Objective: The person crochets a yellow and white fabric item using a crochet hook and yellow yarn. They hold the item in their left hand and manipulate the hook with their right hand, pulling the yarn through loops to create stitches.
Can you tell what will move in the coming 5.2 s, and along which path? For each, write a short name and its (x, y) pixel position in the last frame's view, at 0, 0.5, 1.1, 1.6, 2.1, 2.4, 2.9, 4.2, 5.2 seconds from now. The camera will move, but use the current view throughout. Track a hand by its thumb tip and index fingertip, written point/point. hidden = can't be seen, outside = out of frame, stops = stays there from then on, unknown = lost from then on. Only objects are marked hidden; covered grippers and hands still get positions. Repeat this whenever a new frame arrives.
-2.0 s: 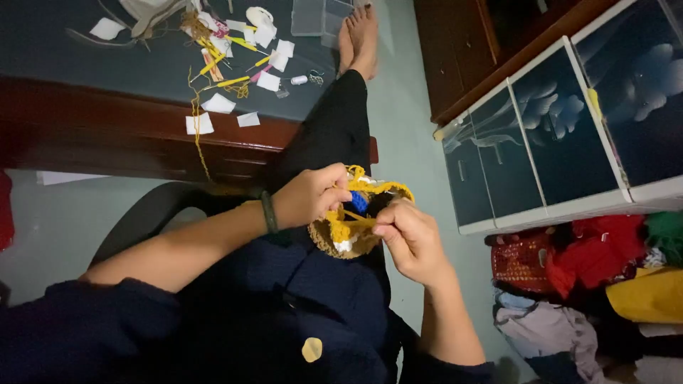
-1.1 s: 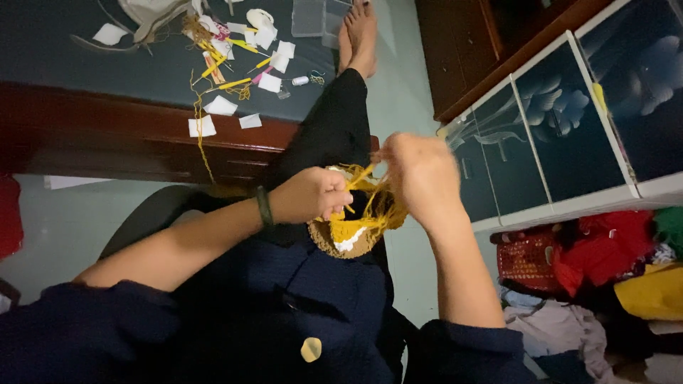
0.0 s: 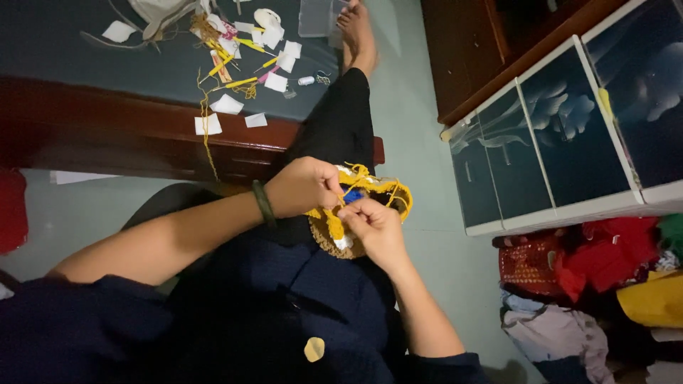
needle threaded with yellow yarn: (343, 203) (346, 195) (351, 188) (346, 181) (342, 181) (341, 182) (341, 186) (353, 195) (359, 202)
left hand: (335, 201)/(338, 200) (340, 195)/(335, 191) (339, 180)/(341, 184) (338, 178)/(337, 182) (334, 178)/(336, 176) (334, 183)/(339, 177) (336, 187)/(334, 185) (363, 172)/(357, 163) (347, 208)/(363, 191)
right hand: (343, 213)/(341, 215) (349, 201)/(346, 211) (343, 211)/(353, 201) (344, 200)/(340, 185) (337, 188)/(340, 187) (339, 189)/(345, 187) (346, 189)/(346, 193) (334, 221)/(331, 220) (356, 215)/(353, 217)

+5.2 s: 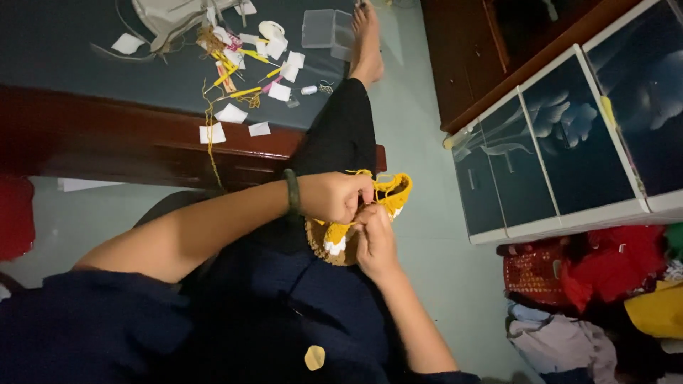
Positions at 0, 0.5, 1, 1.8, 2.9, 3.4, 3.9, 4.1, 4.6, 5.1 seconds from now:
needle threaded with yellow yarn: (361, 209) (351, 202) (334, 207) (337, 211) (342, 209) (343, 215) (348, 213) (379, 218) hidden hidden
left hand: (349, 215)/(365, 198) (340, 206)/(345, 198) (329, 209)/(322, 211) (333, 205)/(330, 197) (342, 210)/(327, 214) (332, 236)/(332, 233) (326, 203)/(325, 211) (299, 189)/(320, 167) (334, 231)/(332, 220) (329, 229)/(336, 230)
right hand: (357, 223)/(355, 224) (359, 204)/(352, 213) (331, 207)/(331, 212) (334, 217)/(332, 212) (338, 216)/(338, 218) (348, 212)/(349, 221) (360, 212)/(358, 220) (398, 211)/(391, 189) (344, 232)/(353, 228) (352, 240)/(355, 245)

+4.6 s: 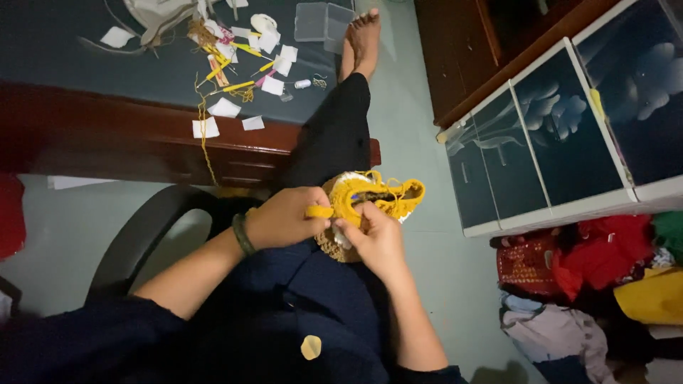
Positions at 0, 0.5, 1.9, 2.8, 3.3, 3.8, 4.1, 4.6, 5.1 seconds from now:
yellow, white and tan crocheted bag with strap: (359, 212) (359, 216) (338, 222) (363, 201) (344, 203) stops
left hand: (330, 222)/(328, 211) (325, 219)/(332, 220) (350, 245)/(396, 201) (368, 206)/(368, 193) (344, 218)/(351, 202) (341, 219)/(358, 202) (344, 213)/(346, 201) (344, 215)/(349, 198) (339, 220)/(334, 212)
right hand: (340, 223)/(349, 218) (348, 231)/(351, 236) (381, 237)/(381, 241) (386, 202)/(399, 206) (354, 218)/(362, 208) (349, 222)/(367, 207) (350, 214)/(374, 193) (329, 223)/(343, 232) (325, 233)/(343, 237)

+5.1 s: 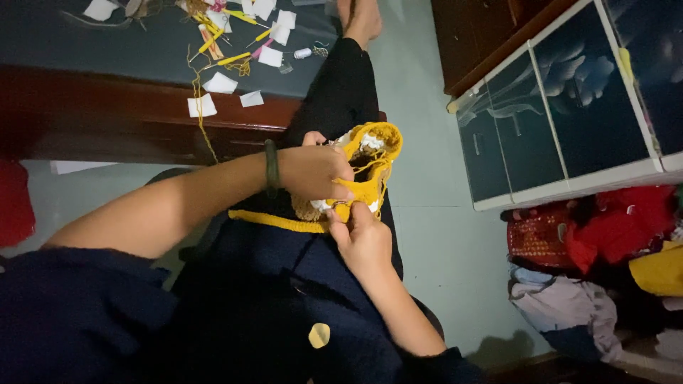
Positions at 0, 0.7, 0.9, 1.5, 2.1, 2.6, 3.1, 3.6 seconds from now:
needle threaded with yellow yarn: (382, 192) (392, 167) (354, 174) hidden hidden hidden hidden hidden
left hand: (345, 202)/(339, 193) (338, 210)/(342, 193) (338, 210)/(343, 194) (351, 184)/(362, 172) (368, 180)/(376, 165) (365, 183)/(374, 168) stops
right hand: (330, 216)/(350, 219) (407, 167)/(397, 163) (366, 169)/(359, 172) (364, 170)/(359, 178) (376, 170)/(368, 178) (371, 181)/(368, 187) (370, 175)/(367, 181) (371, 183)/(369, 186)

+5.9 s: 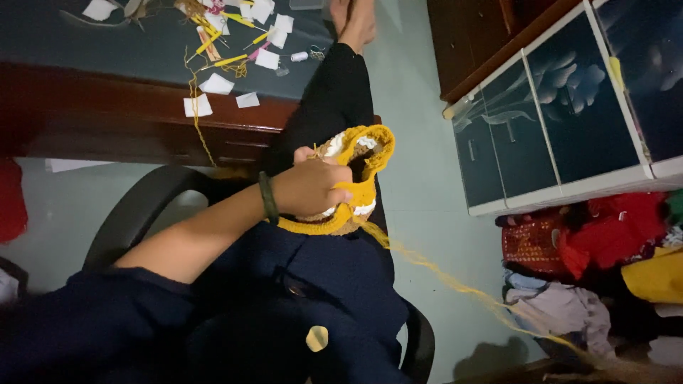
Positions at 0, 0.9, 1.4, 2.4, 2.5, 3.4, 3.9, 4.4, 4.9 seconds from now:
needle threaded with yellow yarn: hidden (347, 231) (351, 227) (374, 220) (373, 220) (373, 225) (373, 224) (369, 218) (359, 196)
left hand: (348, 194)/(348, 187) (346, 210)/(335, 204) (350, 198)/(338, 196) (361, 181)/(371, 163) (361, 181)/(372, 165) (357, 184)/(370, 171) (360, 186)/(371, 170) (359, 185)/(359, 158) (352, 187)/(348, 157)

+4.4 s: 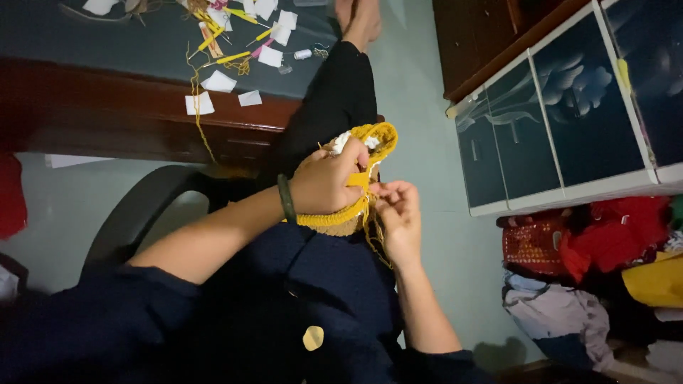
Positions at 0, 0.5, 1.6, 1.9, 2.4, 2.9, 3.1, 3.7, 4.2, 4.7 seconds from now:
yellow, white and tan crocheted bag with strap: (345, 183) (347, 183) (346, 182) (343, 180) (345, 183) (344, 173) (343, 169) (352, 158) (351, 184) (350, 187)
needle threaded with yellow yarn: (372, 222) (363, 200) (468, 298) (427, 301) (468, 297) hidden hidden hidden hidden hidden
left hand: (363, 190)/(363, 162) (356, 190)/(353, 160) (349, 209)/(350, 182) (345, 205)/(344, 187) (344, 214)/(353, 194) (342, 231)/(330, 223) (342, 237)/(337, 211) (366, 255)/(366, 243) (357, 191)/(355, 193) (361, 201)/(353, 206)
right hand: (377, 201)/(384, 188) (366, 206)/(356, 208) (549, 354)/(504, 331) (586, 346)/(548, 327) (528, 296)/(501, 288) (348, 220)/(351, 216) (357, 203)/(360, 206) (391, 176)/(386, 178) (356, 215)/(349, 225) (353, 226)/(345, 240)

